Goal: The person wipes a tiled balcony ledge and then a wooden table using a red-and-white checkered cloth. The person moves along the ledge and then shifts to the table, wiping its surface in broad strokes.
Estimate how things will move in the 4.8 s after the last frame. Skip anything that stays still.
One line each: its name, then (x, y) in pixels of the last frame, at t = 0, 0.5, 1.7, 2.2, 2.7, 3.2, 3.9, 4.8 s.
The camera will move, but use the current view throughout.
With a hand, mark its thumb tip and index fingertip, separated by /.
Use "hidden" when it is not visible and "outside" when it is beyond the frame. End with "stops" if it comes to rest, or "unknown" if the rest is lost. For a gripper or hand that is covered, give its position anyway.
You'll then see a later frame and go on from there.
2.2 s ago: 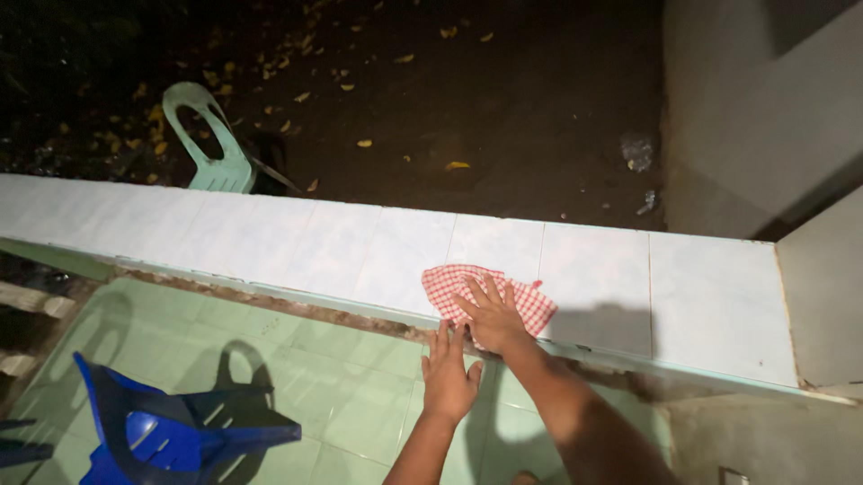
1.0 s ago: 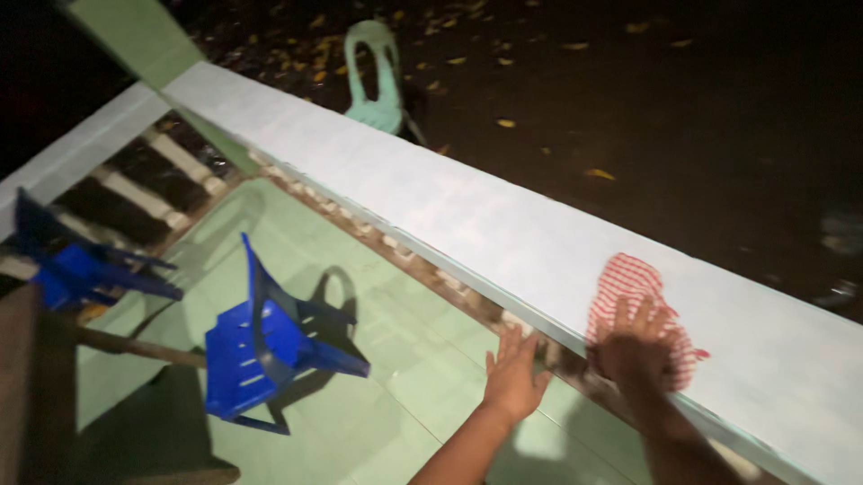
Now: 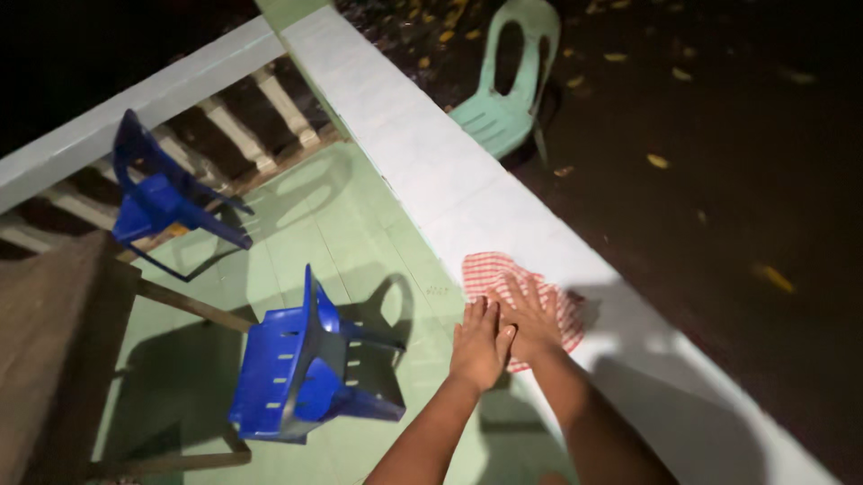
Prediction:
red-and-white checkered cloth: (520, 304) (487, 227) (413, 130) (409, 113) (388, 118) (370, 109) (297, 109) (204, 57)
left hand: (513, 328)/(491, 301) (495, 247)/(466, 233) (416, 143)/(402, 135) (365, 146)/(348, 137) (357, 128)/(343, 114) (350, 116)/(338, 108) (274, 98)/(256, 90) (215, 73)/(195, 64)
right hand: (498, 322)/(493, 288) (467, 252)/(460, 228) (398, 148)/(394, 125) (391, 122)/(395, 104) (376, 126)/(374, 113) (355, 119)/(353, 104) (295, 101)/(295, 101) (203, 54)/(199, 52)

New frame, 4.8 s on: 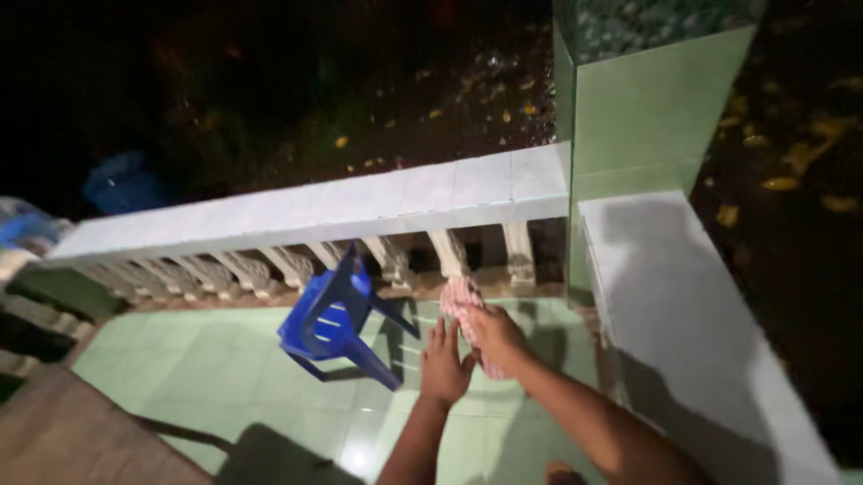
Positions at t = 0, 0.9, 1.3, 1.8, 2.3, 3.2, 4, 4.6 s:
red-and-white checkered cloth: (471, 318) (497, 164) (532, 179) (522, 169) (535, 161) hidden (457, 167) (414, 187)
left hand: (476, 357)/(453, 322) (481, 216)/(469, 189) (516, 190)/(502, 177) (513, 189)/(496, 182) (499, 188)/(481, 184) (455, 197)/(439, 199) (427, 187)/(410, 193) (398, 186)/(384, 193)
right hand: (472, 315)/(467, 301) (499, 168)/(493, 163) (522, 180)/(525, 168) (513, 168)/(525, 153) (488, 184)/(492, 167) unknown

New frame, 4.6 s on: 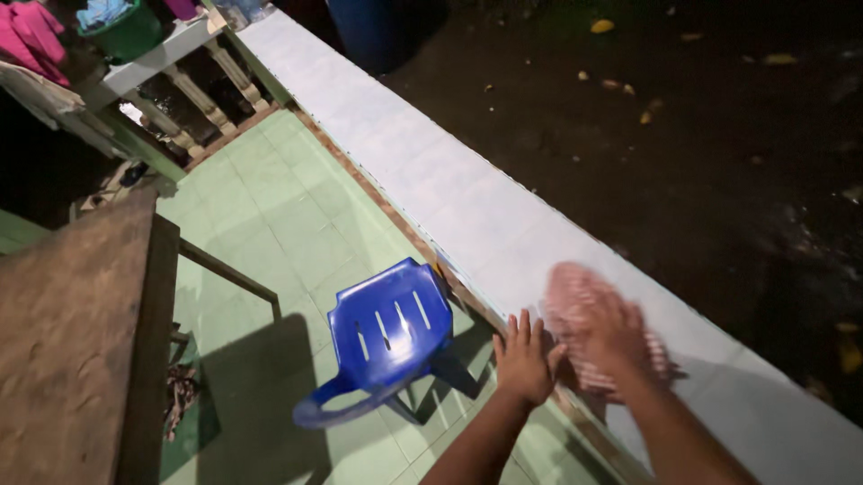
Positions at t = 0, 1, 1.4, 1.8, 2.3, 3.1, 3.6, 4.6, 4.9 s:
red-and-white checkered cloth: (601, 331) (533, 279) (523, 260) (512, 241) (472, 195) (429, 182) (390, 156) (401, 143) (436, 144)
left hand: (564, 347)/(537, 319) (536, 251)/(507, 236) (520, 242)/(493, 232) (496, 235)/(469, 229) (443, 213)/(424, 208) (396, 180)/(379, 173) (372, 175)/(356, 171) (392, 154)/(375, 147) (384, 151)/(368, 146)
right hand: (579, 326)/(582, 295) (524, 289)/(514, 260) (512, 260)/(502, 235) (496, 243)/(482, 217) (453, 202)/(454, 173) (420, 185)/(413, 167) (377, 161)/(376, 145) (389, 149)/(386, 130) (421, 141)/(435, 122)

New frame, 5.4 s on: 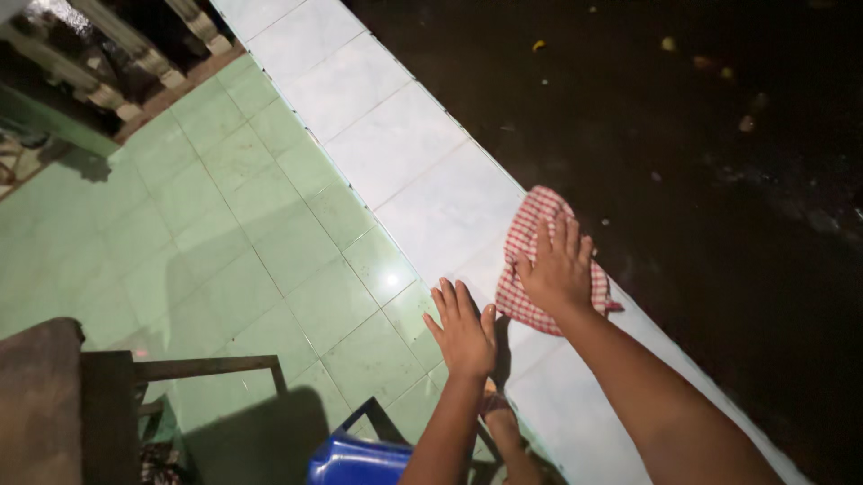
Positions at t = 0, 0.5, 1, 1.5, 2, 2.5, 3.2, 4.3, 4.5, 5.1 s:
red-and-white checkered cloth: (550, 263) (500, 212) (437, 227) (397, 187) (369, 149) (416, 113) (378, 108) (343, 132) (343, 131) (309, 72)
left hand: (491, 306)/(456, 284) (460, 246)/(426, 226) (436, 221)/(404, 206) (397, 179)/(363, 167) (364, 149)/(330, 139) (375, 155)/(341, 142) (373, 157)/(334, 143) (318, 141)/(294, 129) (316, 133)/(296, 123) (307, 106)/(283, 88)
right hand: (518, 255)/(545, 219) (471, 213)/(477, 177) (414, 247)/(395, 211) (380, 216)/(354, 172) (343, 157)/(332, 129) (394, 112)/(399, 81) (346, 106)/(350, 80) (314, 137)/(318, 107) (318, 138)/(318, 107) (280, 77)/(283, 48)

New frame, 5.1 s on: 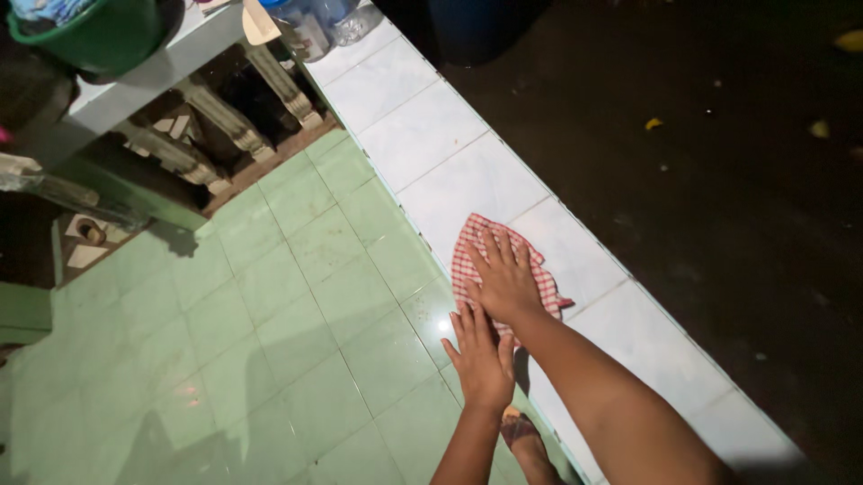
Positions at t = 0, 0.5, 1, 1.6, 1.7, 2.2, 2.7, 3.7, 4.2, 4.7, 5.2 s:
red-and-white checkered cloth: (504, 275) (515, 263) (546, 241) (505, 235) (526, 220) (494, 253) (473, 245) (434, 217) (436, 177) (465, 149) (537, 193)
left hand: (510, 332)/(474, 301) (510, 302)/(474, 277) (497, 317)/(463, 290) (507, 290)/(474, 263) (511, 284)/(477, 257) (493, 270)/(461, 248) (482, 243)/(461, 219) (417, 223)/(402, 198) (424, 180)/(405, 160) (445, 172)/(429, 155) (417, 191)/(403, 169)
right hand: (466, 280)/(470, 240) (484, 270)/(484, 240) (510, 228)/(537, 198) (472, 238)/(472, 208) (491, 214)/(498, 184) (464, 272)/(462, 235) (437, 270)/(439, 233) (409, 225)/(407, 192) (411, 192)/(409, 160) (438, 155)/(446, 125) (530, 158)/(547, 161)

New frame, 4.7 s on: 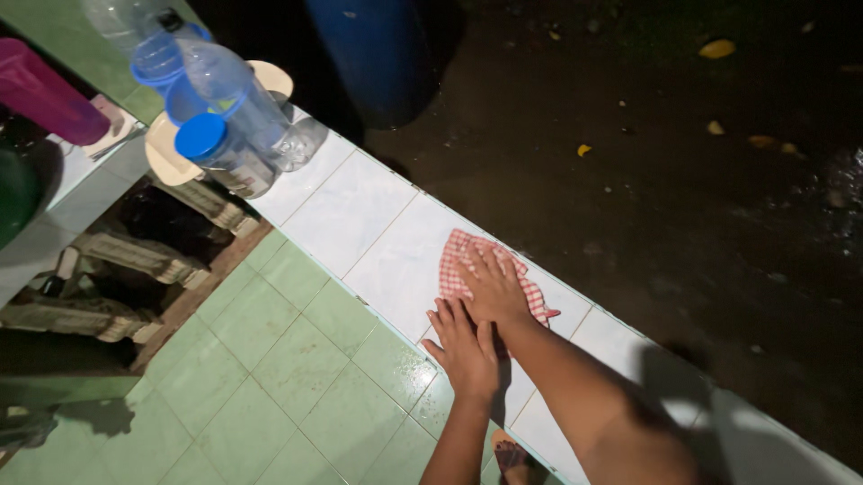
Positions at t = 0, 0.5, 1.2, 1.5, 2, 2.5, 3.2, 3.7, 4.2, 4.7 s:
red-and-white checkered cloth: (489, 280) (585, 312) (475, 292) (419, 320) (577, 334) (435, 358) (433, 258) (368, 259) (362, 243) (376, 196)
left hand: (485, 322)/(454, 300) (461, 355)/(431, 327) (420, 353)/(397, 327) (426, 351)/(397, 323) (435, 367)/(416, 339) (414, 361)/(393, 333) (396, 315)/(370, 291) (373, 270)/(347, 254) (352, 264)/(327, 246) (326, 253)/(309, 236)
right hand: (461, 294)/(458, 256) (567, 276)/(582, 272) (459, 277)/(474, 242) (411, 328)/(409, 290) (569, 305)/(615, 289) (428, 353)/(428, 303) (412, 247)/(437, 211) (352, 272)/(344, 231) (337, 236)/(347, 211) (359, 184)/(369, 155)

